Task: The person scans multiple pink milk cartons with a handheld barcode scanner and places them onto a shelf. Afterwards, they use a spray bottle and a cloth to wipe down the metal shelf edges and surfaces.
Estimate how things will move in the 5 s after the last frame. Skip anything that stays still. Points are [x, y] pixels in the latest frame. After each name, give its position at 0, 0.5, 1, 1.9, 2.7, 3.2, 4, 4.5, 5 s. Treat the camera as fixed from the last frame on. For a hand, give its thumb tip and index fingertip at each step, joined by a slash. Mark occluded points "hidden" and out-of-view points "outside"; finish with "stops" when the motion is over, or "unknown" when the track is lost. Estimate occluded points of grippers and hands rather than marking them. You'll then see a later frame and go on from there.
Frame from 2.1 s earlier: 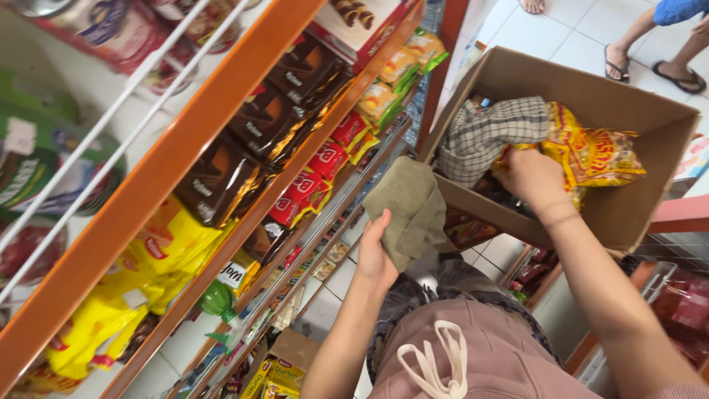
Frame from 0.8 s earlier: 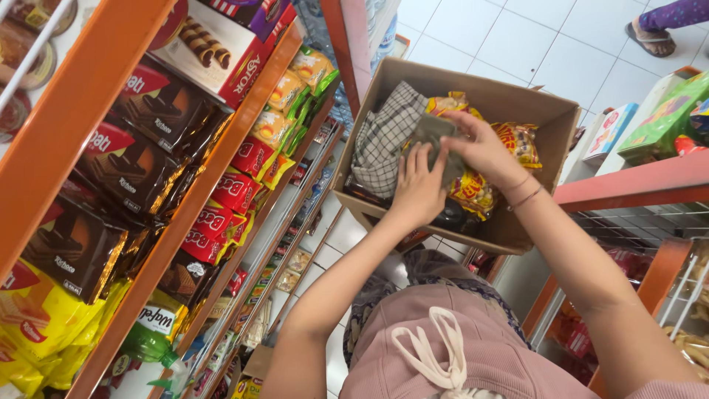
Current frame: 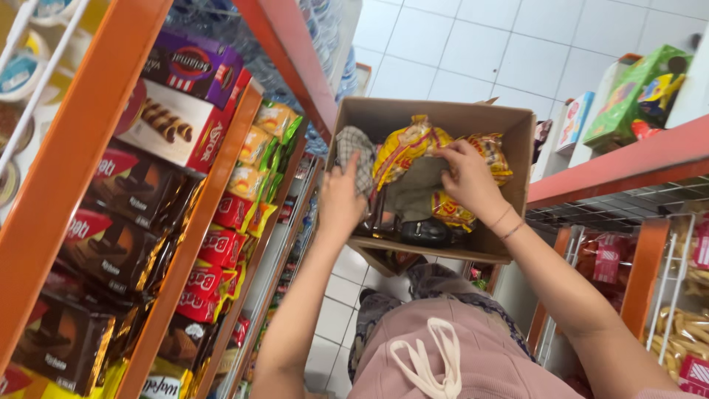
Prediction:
olive green cloth: [412, 194] [422, 187] [430, 182] [439, 230] outside outside [460, 363] [339, 289] [287, 363]
checkered cloth: [354, 155] [394, 171] [495, 154] [481, 171] [481, 171] [481, 171] [481, 171] [481, 171] hidden
yellow snack bag: [405, 149] [414, 172] stops
left hand: [357, 195]/[355, 149] [388, 207]/[364, 169] [437, 204]/[434, 203] [435, 231]/[449, 225] outside outside [429, 396]/outside [314, 373]/[286, 354] outside
right hand: [446, 170]/[435, 154] [406, 179]/[397, 143] [498, 160]/[511, 129] [448, 251]/[458, 218] outside outside outside/[470, 335] [340, 278]/[323, 266] [264, 345]/[273, 352]

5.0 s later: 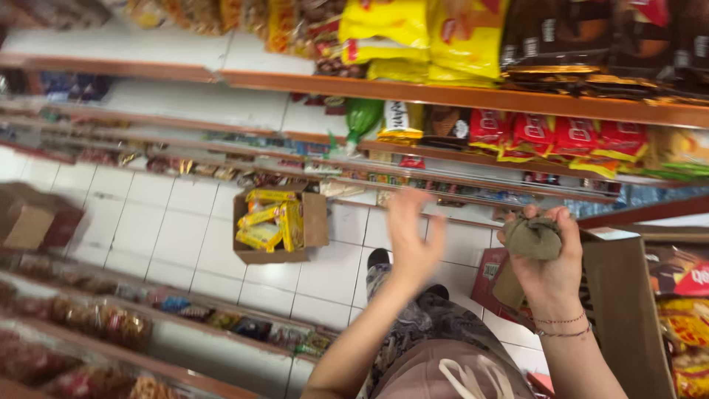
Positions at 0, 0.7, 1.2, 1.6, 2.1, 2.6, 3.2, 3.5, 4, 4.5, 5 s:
olive green cloth: [533, 236] [443, 211] [319, 170] [250, 118] [223, 44] outside outside outside hidden hidden hidden
green spray bottle: [361, 116] [360, 119] [251, 149] [108, 79] outside outside outside outside outside outside outside
left hand: [438, 219]/[429, 204] [342, 149]/[343, 154] [256, 126]/[263, 132] [154, 132]/[121, 50] outside outside outside outside unknown
right hand: [564, 213]/[554, 223] [443, 201]/[446, 189] [301, 194]/[309, 151] [224, 145]/[227, 78] [204, 76]/[211, 14] outside outside outside unknown

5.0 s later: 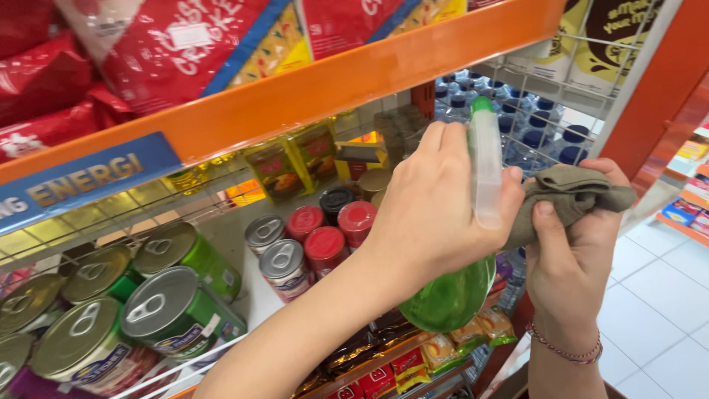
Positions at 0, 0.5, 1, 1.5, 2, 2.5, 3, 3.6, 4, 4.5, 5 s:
olive green cloth: [567, 199] [592, 264] [530, 320] [431, 360] outside outside outside outside outside outside outside
green spray bottle: [449, 283] [500, 362] outside outside outside outside outside outside outside outside outside
left hand: [515, 175]/[470, 155] [548, 285]/[520, 251] [497, 341]/[477, 303] [380, 390]/[365, 356] outside outside outside outside outside outside outside
right hand: [540, 204]/[584, 167] [579, 271]/[598, 229] [527, 319]/[533, 284] [434, 362]/[430, 323] outside outside outside outside outside outside outside

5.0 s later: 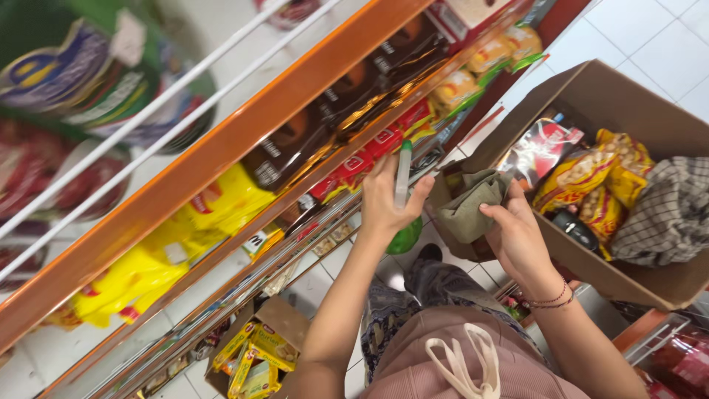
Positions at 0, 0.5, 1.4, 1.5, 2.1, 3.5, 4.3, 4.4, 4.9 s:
olive green cloth: [474, 204] [528, 188] [649, 203] [644, 202] [610, 191] [256, 318] [191, 382] [171, 396] outside
green spray bottle: [403, 229] [445, 200] [563, 194] [549, 189] [527, 146] [527, 146] hidden hidden hidden
left hand: [432, 178]/[406, 171] [499, 136]/[472, 132] [679, 137]/[666, 112] [642, 127]/[629, 111] [593, 208]/[589, 170] [253, 362]/[232, 320] [172, 368]/[188, 330] [145, 388]/[161, 345] outside
right hand: [485, 206]/[486, 173] [545, 191]/[545, 153] [655, 208]/[686, 194] [651, 205]/[667, 194] [637, 202]/[627, 182] [280, 309]/[258, 257] [208, 382]/outside outside outside/[89, 379]

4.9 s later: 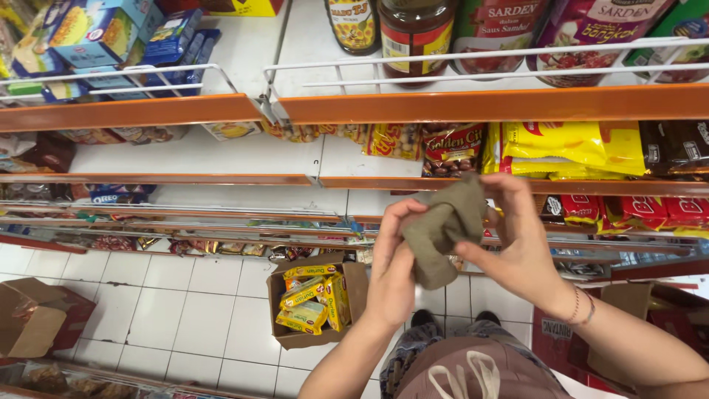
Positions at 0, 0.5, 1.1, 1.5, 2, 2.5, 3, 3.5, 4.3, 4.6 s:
olive green cloth: [445, 229] [428, 220] [411, 259] [391, 237] outside outside outside outside hidden hidden
left hand: [416, 240]/[422, 209] [375, 232]/[383, 222] [372, 246]/[384, 229] [414, 273]/[365, 216] outside outside outside outside unknown
right hand: [457, 246]/[483, 184] [488, 188]/[491, 197] [417, 251]/[405, 227] [401, 263]/[398, 231] [497, 88]/outside outside outside outside unknown

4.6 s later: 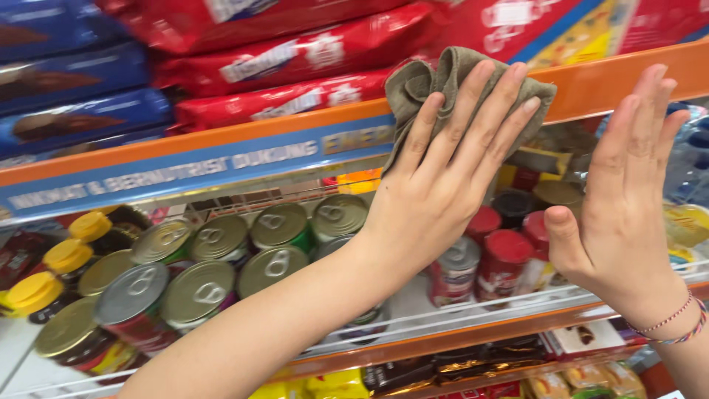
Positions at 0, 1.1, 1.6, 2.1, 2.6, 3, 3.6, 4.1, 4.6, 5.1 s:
olive green cloth: [465, 105] outside [672, 73] [626, 90] [385, 135] [197, 178] outside outside outside outside
left hand: [469, 164]/[520, 94] outside [686, 136]/outside [640, 143]/[689, 82] [420, 183]/[445, 127] [240, 215]/[248, 160] outside outside outside outside
right hand: [542, 202]/[629, 96] outside outside [658, 199]/[705, 103] [445, 240]/[465, 136] [268, 291]/[271, 182] [32, 339]/[22, 233] outside/[92, 326] outside/[214, 379] outside/[207, 389]

